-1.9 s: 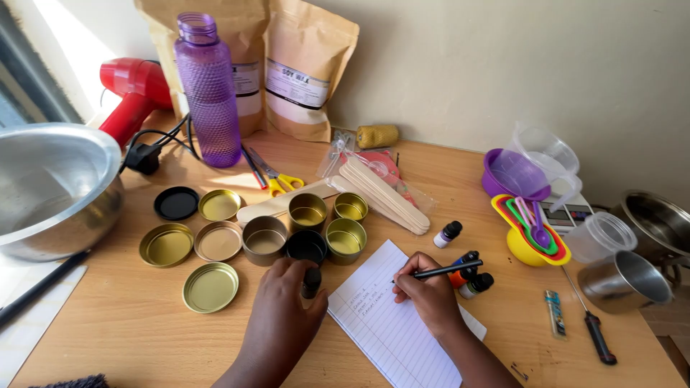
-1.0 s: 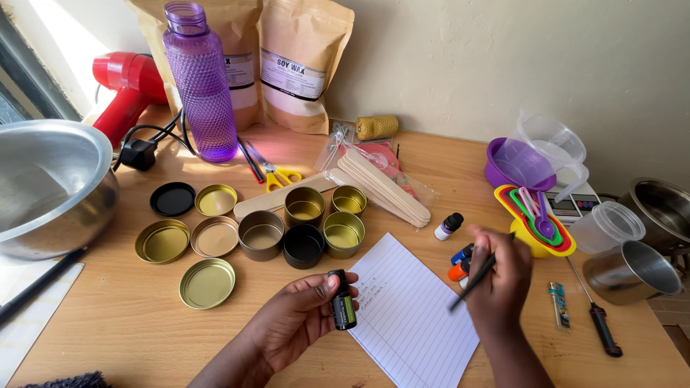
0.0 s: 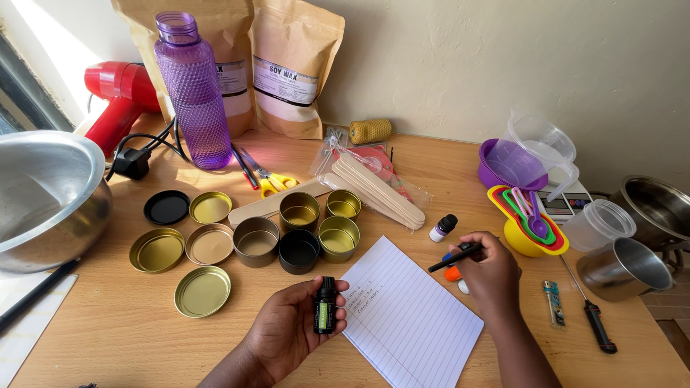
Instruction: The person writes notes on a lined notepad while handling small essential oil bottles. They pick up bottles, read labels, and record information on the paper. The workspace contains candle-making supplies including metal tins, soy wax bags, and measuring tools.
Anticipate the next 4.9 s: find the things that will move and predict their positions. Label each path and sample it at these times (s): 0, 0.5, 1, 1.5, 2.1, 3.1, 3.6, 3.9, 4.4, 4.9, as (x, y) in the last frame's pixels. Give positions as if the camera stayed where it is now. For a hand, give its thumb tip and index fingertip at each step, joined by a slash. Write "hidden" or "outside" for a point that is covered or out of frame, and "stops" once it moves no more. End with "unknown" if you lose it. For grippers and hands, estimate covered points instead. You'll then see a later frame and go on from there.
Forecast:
black pen: (454, 259) (500, 299) (516, 304) (380, 332) (356, 339) (541, 241) (458, 225) (517, 230) (426, 293) (406, 296)
oil bottle with white and green label: (467, 285) (476, 283) (466, 293) (342, 311) (348, 294) (340, 294) (344, 298) (344, 299) (348, 306) (341, 310)
oil bottle with white and purple label: (443, 227) (443, 227) (443, 227) (443, 227) (443, 227) (443, 227) (442, 225) (459, 229) (382, 303) (370, 304)
left hand: (321, 279)/(347, 287) (323, 276)/(350, 285) (328, 273)/(347, 281) (327, 275)/(358, 282) (310, 255)/(357, 279) (340, 291)/(354, 268) (352, 307)/(354, 276) (337, 282)/(360, 277) (320, 262)/(372, 285) (320, 264)/(369, 285)
right hand: (451, 250)/(460, 245) (479, 281)/(483, 264) (484, 278)/(469, 260) (357, 312)/(357, 295) (318, 344)/(341, 314) (531, 199)/(527, 207) (440, 225)/(448, 213) (478, 225)/(469, 205) (392, 290)/(388, 276) (376, 292)/(373, 275)

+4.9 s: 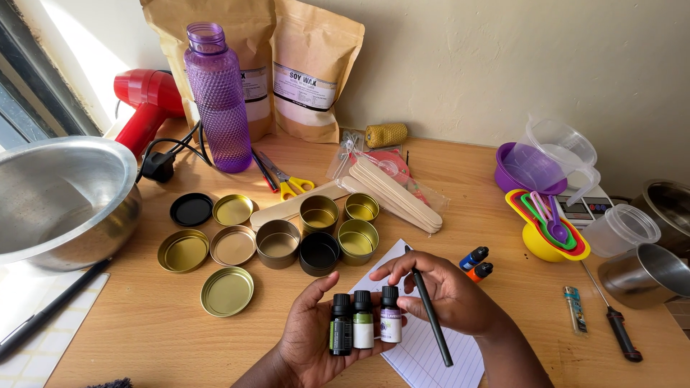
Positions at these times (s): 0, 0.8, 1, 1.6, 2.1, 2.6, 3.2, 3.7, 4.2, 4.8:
black pen: (429, 307) (393, 323) (386, 325) (610, 279) (599, 277) (593, 276) (593, 275) (581, 256) (462, 292) (460, 280)
dark oil bottle with black and green label: (341, 324) (347, 321) (344, 322) (413, 248) (352, 284) (271, 301) (267, 290) (274, 312) stops
oil bottle with white and green label: (362, 320) (371, 314) (366, 314) (429, 250) (371, 282) (285, 289) (275, 276) (280, 290) stops
oil bottle with white and purple label: (390, 315) (393, 316) (391, 316) (446, 255) (391, 280) (303, 278) (288, 266) (295, 277) stops
left hand: (340, 272)/(389, 294) (334, 271)/(379, 297) (337, 272)/(382, 292) (445, 267)/(440, 239) (403, 293)/(386, 267) (309, 294)/(297, 274) (294, 278)/(286, 254) (348, 338)/(349, 322) (407, 366)/(402, 365) (401, 365)/(394, 314)
right hand: (398, 303)/(395, 286) (368, 346)/(365, 304) (364, 360)/(356, 302) (597, 231)/(560, 233) (584, 230)/(547, 233) (580, 231)/(543, 235) (578, 229)/(541, 234) (570, 221)/(516, 219) (414, 294)/(424, 288) (419, 293)/(425, 292)

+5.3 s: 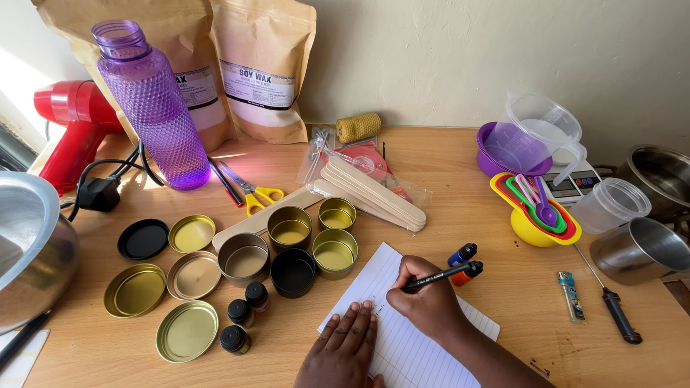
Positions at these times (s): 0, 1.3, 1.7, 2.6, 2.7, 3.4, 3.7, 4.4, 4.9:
black pen: (433, 279) (457, 276) (417, 317) (421, 321) (423, 310) (418, 313) (418, 315) (449, 273) (438, 272)
left hand: (383, 372)/(375, 315) (357, 338)/(366, 306) (359, 336)/(369, 331) stops
right hand: (395, 293)/(406, 291) (410, 275)/(419, 278) (369, 339)/(379, 331) (373, 337)/(383, 333) (383, 331)/(387, 326) (377, 333)/(385, 331) (377, 334)/(387, 330) (408, 282)/(415, 282) (399, 286)/(405, 287)

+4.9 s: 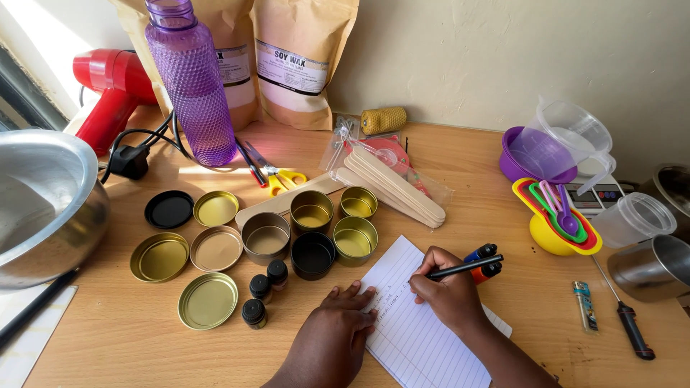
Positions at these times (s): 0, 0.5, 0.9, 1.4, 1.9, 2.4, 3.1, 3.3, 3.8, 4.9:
black pen: (458, 269) (456, 271) (474, 264) (462, 267) (465, 266) (461, 269) (457, 269) (457, 271) (457, 270) (461, 266)
left hand: (371, 325)/(381, 321) (369, 326)/(378, 323) (368, 330)/(378, 323) (366, 332)/(372, 341) (367, 333)/(377, 333) stops
right hand: (416, 280)/(423, 281) (415, 282)/(423, 283) (434, 270)/(450, 272) (419, 274)/(427, 273) (421, 274)/(431, 275) (418, 275)/(425, 276) (415, 280)/(423, 282) (416, 282)/(422, 284) (418, 282)/(425, 283) (418, 277)/(427, 279)

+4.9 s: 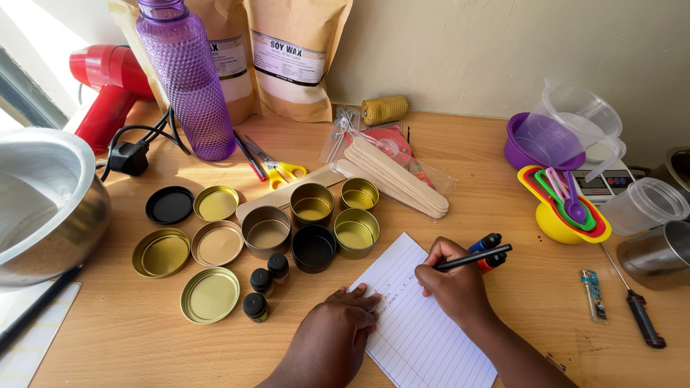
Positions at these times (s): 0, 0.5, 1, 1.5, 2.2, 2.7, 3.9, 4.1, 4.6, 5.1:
dark oil bottle with black and green label: (257, 308) (257, 308) (257, 308) (257, 308) (257, 308) (257, 308) (248, 300) (245, 297) (330, 327) (338, 312)
left hand: (368, 327)/(379, 330) (370, 325)/(382, 325) (368, 324)/(382, 324) (370, 324)/(382, 323) (368, 325)/(383, 323) (371, 325)/(385, 322) (271, 305)/(256, 279) (260, 289)/(252, 284) (338, 299)/(347, 309) (346, 283)/(351, 296)
right hand: (422, 271)/(431, 273) (424, 271)/(434, 273) (425, 267)/(432, 268) (422, 267)/(435, 268) (427, 266)/(435, 265) (432, 264)/(439, 265) (430, 260)/(436, 263) (431, 261)/(437, 263) (427, 257)/(434, 261) (427, 257)/(434, 259)

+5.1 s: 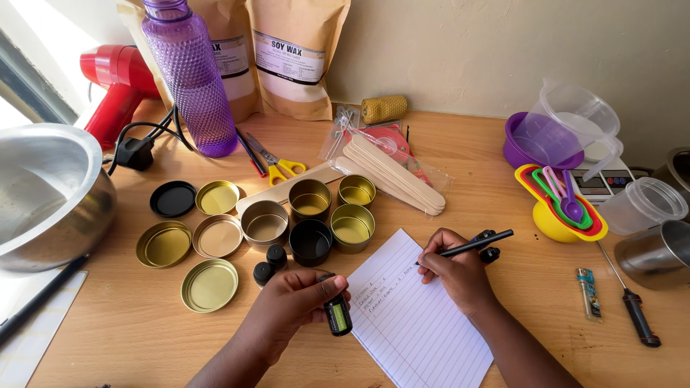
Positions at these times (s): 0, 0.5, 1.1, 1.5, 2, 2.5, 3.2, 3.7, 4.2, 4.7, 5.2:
dark oil bottle with black and green label: (335, 308) (334, 308) (331, 305) (334, 308) (333, 307) (332, 305) (331, 304) (330, 305) (314, 321) (315, 342) (316, 341)
left hand: (342, 280)/(347, 292) (337, 277)/(345, 289) (338, 276)/(341, 291) (340, 278)/(344, 293) (337, 276)/(343, 290) (336, 272)/(342, 288) (335, 273)/(342, 288) (336, 274)/(340, 289) (342, 278)/(344, 304) (357, 306)/(352, 334) (358, 307)/(352, 333)

